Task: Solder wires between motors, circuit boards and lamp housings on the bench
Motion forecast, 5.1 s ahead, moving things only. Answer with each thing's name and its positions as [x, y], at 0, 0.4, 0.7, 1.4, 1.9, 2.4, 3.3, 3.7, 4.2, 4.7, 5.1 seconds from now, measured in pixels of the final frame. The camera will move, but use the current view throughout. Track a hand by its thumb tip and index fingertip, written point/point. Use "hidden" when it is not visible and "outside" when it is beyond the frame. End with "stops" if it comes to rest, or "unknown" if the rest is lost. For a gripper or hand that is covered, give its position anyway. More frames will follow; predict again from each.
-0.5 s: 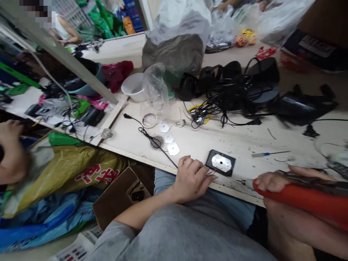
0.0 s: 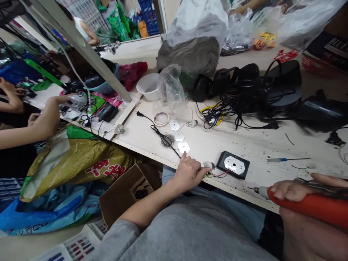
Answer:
soldering iron: hidden hidden hidden outside outside [347, 247] [305, 229] [307, 230] [307, 229] [304, 225] [308, 226]
white LED board: [234, 165] [234, 165] [234, 165] [234, 165] [234, 165] [238, 167] [245, 169] stops
left hand: [211, 169]/[199, 173] [235, 181]/[223, 172] [231, 174]/[223, 171] [227, 170]/[224, 172] [231, 172]/[224, 172] [229, 171]/[224, 174] [228, 171]/[224, 174] stops

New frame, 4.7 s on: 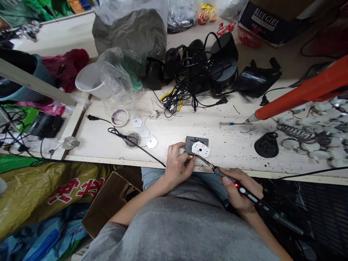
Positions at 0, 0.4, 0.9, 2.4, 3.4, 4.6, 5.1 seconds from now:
left hand: [192, 156]/[190, 161] [191, 157]/[189, 161] [192, 156]/[190, 160] [191, 157]/[189, 162] [190, 155]/[188, 161] [165, 142]/[168, 144] [128, 147]/[132, 148]

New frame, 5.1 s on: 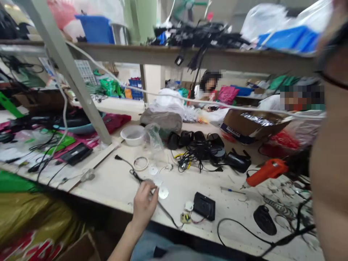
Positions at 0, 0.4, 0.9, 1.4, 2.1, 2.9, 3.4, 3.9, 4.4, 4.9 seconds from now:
soldering iron: hidden hidden [250, 239] [250, 234] [232, 216] [230, 229] [211, 220] [238, 229] [242, 235] [235, 234]
white LED board: [163, 192] [165, 193] [164, 186] [180, 192] [212, 203] [209, 201] stops
small round white motor: [189, 207] [189, 207] [189, 207] [189, 207] [189, 207] [190, 205] [186, 199] [178, 190] stops
small yellow circuit board with wires: [185, 217] [185, 217] [185, 217] [185, 217] [185, 217] [189, 213] [191, 211] [191, 211] [198, 215] [197, 216]
left hand: [155, 186]/[157, 188] [163, 188]/[162, 186] [165, 190]/[168, 189] [166, 165]/[165, 170] [196, 195]/[195, 196] [193, 210]/[194, 202] [190, 199]/[190, 194] [182, 193]/[183, 188] [205, 218]/[204, 220] [205, 218]/[207, 218]

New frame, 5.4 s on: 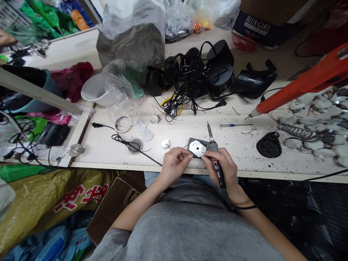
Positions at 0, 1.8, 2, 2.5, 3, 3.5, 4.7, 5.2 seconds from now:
soldering iron: [217, 164] [315, 186] [300, 193] [229, 188] [226, 188] [227, 187] [239, 190] [242, 189]
right hand: [205, 157]/[204, 154] [296, 165]/[296, 162] [273, 168]/[272, 163] [212, 173]/[206, 167] [209, 172]/[204, 167] [212, 172]/[207, 167] [221, 174]/[218, 167] [222, 172]/[219, 166]

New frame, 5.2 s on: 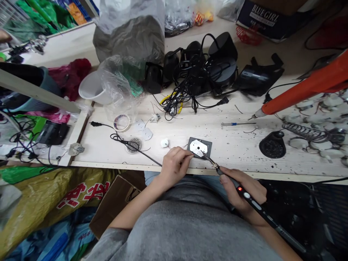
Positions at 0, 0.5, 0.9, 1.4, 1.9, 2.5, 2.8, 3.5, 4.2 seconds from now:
soldering iron: [243, 192] [243, 191] [243, 188] [246, 190] [244, 190] [236, 189] [233, 187] [234, 185] [246, 189]
right hand: [222, 174]/[219, 167] [223, 173]/[219, 167] [223, 171]/[219, 166] [224, 172]/[222, 167] [225, 173]/[222, 168] [217, 172]/[214, 166] [214, 173]/[211, 165] [216, 170]/[212, 166] [224, 172]/[223, 165]

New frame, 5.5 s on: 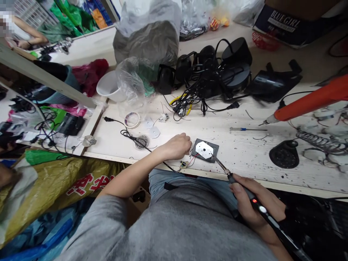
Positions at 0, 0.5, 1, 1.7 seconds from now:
soldering iron: [256, 202] [243, 192] [222, 163] [247, 192]
small yellow circuit board with wires: [184, 165] [184, 165] [185, 159] [189, 157]
left hand: [184, 149]/[185, 153] [188, 148]/[185, 148] [197, 155]/[196, 158] [196, 155]/[196, 159]
right hand: [234, 183]/[234, 174] [224, 176]/[223, 165] [208, 150]/[207, 143] [229, 178]/[223, 168]

